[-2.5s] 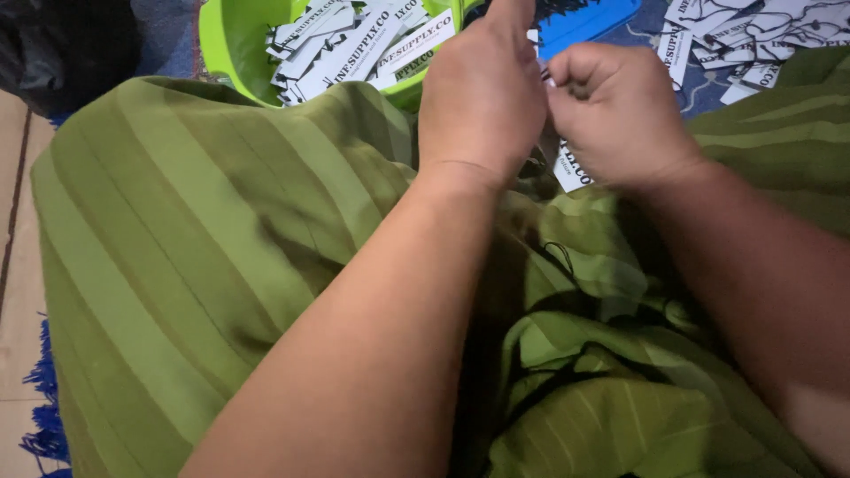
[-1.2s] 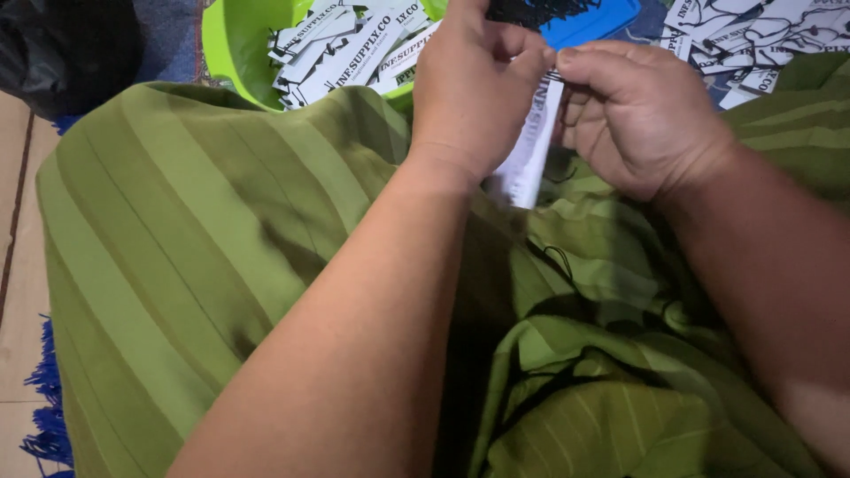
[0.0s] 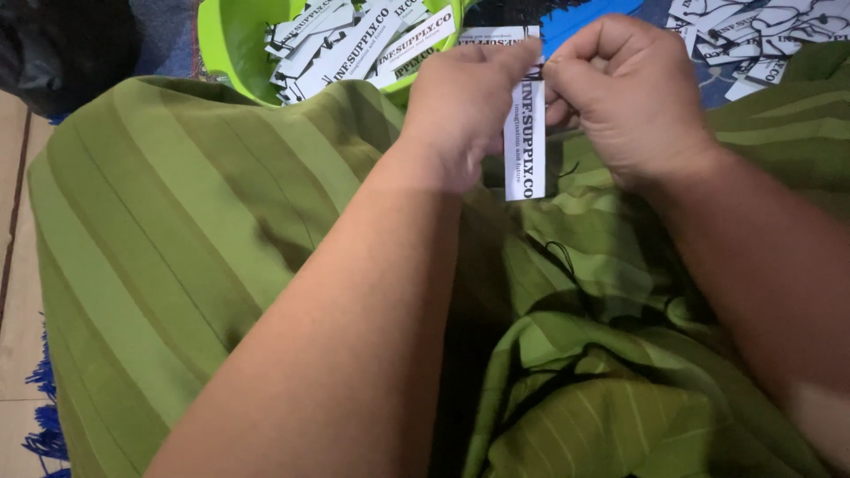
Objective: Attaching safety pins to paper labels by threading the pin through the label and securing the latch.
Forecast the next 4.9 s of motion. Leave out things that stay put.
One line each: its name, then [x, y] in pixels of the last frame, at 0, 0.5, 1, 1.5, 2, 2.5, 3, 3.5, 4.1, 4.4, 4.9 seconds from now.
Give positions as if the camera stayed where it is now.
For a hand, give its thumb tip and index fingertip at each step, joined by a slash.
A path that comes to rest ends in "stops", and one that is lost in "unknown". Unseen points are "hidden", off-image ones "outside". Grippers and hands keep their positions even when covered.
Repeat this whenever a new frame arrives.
white printed paper label with black cord: [525, 135] [495, 141] [424, 91] [358, 44] [358, 44] [358, 44] hidden hidden hidden hidden hidden
white printed paper label with black cord: hidden hidden [494, 126] [527, 135] [510, 44] [544, 92] [544, 107] [514, 76] [521, 98] [519, 88] [509, 83]
left hand: [521, 45]/[530, 68] [498, 46]/[503, 69] [300, 21]/[315, 22] [490, 94]/[500, 108] [496, 43]/[507, 41] [531, 88]/[553, 71] [539, 77]/[559, 86] [503, 32]/[540, 38] [514, 59]/[545, 66] [512, 45]/[543, 52] [494, 55]/[518, 37]
right hand: [551, 71]/[557, 71] [531, 101]/[529, 108] [536, 151]/[527, 121] [543, 159]/[527, 133] [538, 86]/[522, 91] [576, 36]/[561, 10] [608, 6]/[570, 10] [576, 25]/[560, 54] [581, 29]/[591, 47] [576, 48]/[586, 58] [554, 53]/[555, 58]

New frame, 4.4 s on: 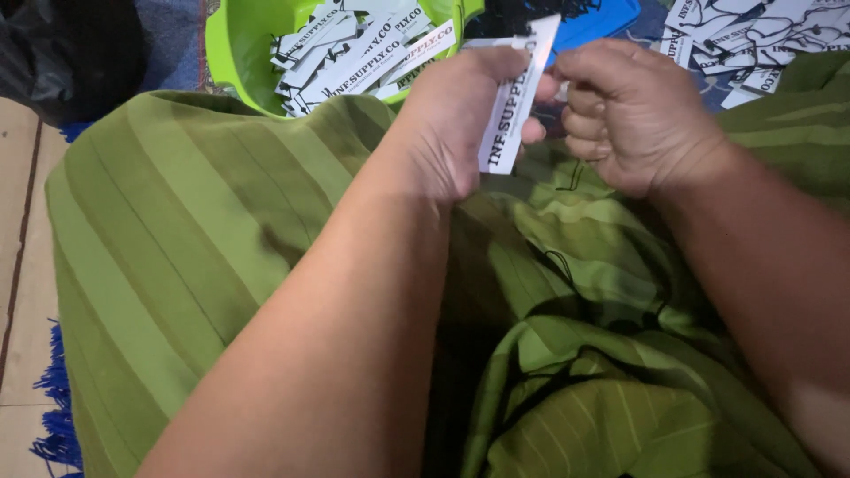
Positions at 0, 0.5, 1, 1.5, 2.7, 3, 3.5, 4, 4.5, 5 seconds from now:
white printed paper label with black cord: [517, 100] [507, 95] [543, 70] [547, 57] [549, 75] [516, 64] [524, 64] [531, 64] [534, 88] [536, 110]
left hand: [509, 58]/[539, 65] [493, 68]/[516, 50] [533, 85]/[552, 43] [535, 67]/[537, 43] [547, 57]/[556, 74] [536, 75]/[507, 54] [538, 67]/[543, 57] [524, 75]/[536, 22] [497, 108]/[492, 112] [527, 105]/[538, 102]
right hand: [572, 62]/[581, 71] [551, 66]/[551, 71] [563, 44]/[554, 66] [562, 59]/[564, 61] [569, 61]/[576, 68] [582, 61]/[562, 74] [575, 32]/[566, 59] [557, 72]/[556, 71] [536, 113]/[524, 107] [562, 74]/[563, 75]

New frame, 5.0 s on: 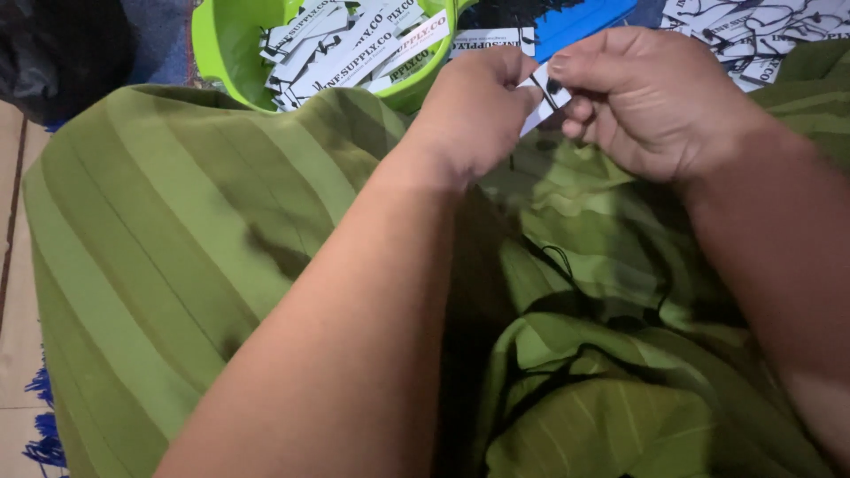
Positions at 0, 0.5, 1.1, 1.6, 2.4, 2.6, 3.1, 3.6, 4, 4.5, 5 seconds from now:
white printed paper label with black cord: [537, 102] [515, 129] [500, 125] [463, 67] hidden hidden hidden hidden hidden hidden hidden
white printed paper label with black cord: [491, 41] [491, 41] [491, 41] [491, 41] [491, 41] [491, 41] [491, 41] [491, 41] [499, 42] [545, 5] outside
left hand: [527, 97]/[538, 93] [536, 76]/[507, 107] [499, 54]/[507, 79] [429, 49]/[441, 20] [462, 52]/[481, 53] [469, 54]/[485, 60] [495, 50]/[511, 69] [498, 58]/[512, 81] [504, 57]/[516, 78] [516, 63]/[516, 82] outside/[425, 3]
right hand: [562, 64]/[564, 65] [556, 67]/[551, 71] [526, 84]/[528, 90] [572, 52]/[562, 29] [513, 134]/[525, 77] [520, 138]/[534, 74] [542, 124]/[532, 64] [527, 85]/[535, 63] [529, 89]/[531, 70] [589, 60]/[583, 45] [610, 57]/[601, 27]

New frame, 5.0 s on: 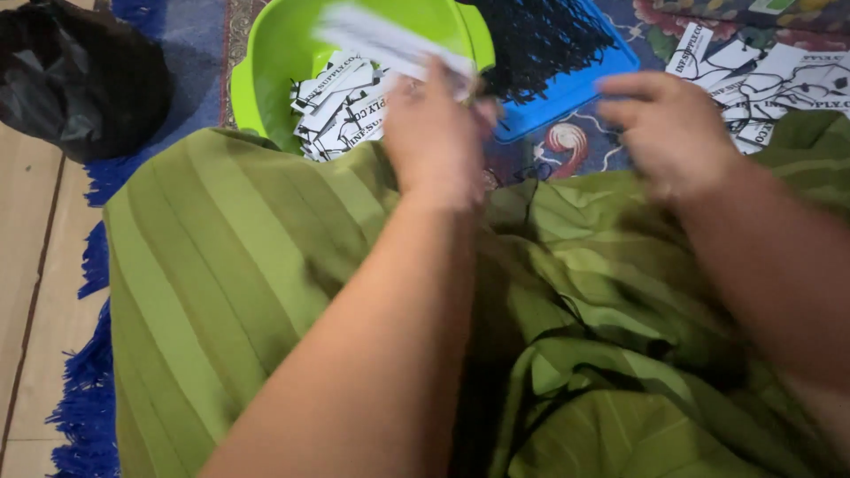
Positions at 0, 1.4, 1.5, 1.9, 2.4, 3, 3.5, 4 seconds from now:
white printed paper label with black cord: [396, 46] [299, 85] stops
white printed paper label with black cord: hidden [551, 127] [553, 128] [546, 146] [548, 128] [533, 158] [553, 156] [532, 158]
left hand: [432, 63]/[447, 67] [540, 121]/[540, 131] [540, 125]/[537, 137] [534, 116]/[541, 113] [561, 121]/[569, 118] [524, 114]/[545, 124] [564, 109]/[581, 147] [535, 117]/[551, 134]
right hand: [607, 114]/[599, 87] [594, 103]/[579, 110] [575, 136]/[568, 120] [588, 112]/[583, 113] [573, 115]/[567, 123] [571, 118]/[563, 118] [573, 122]/[558, 114] [564, 123]/[563, 130]

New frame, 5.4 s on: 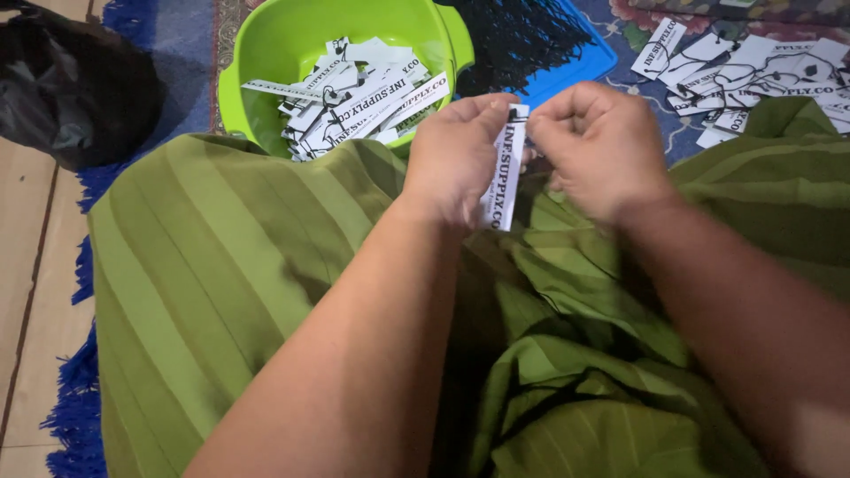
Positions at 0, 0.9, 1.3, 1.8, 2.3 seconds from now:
white printed paper label with black cord: [505, 167] [512, 156] [511, 158] [501, 163] [509, 134]
left hand: [497, 107]/[515, 103] [509, 96]/[532, 117] [503, 96]/[529, 108] [488, 101]/[512, 98] [519, 130]/[519, 143]
right hand: [539, 128]/[538, 129] [543, 115]/[542, 120] [543, 109]/[544, 112] [528, 133]/[515, 125] [545, 122]/[547, 132]

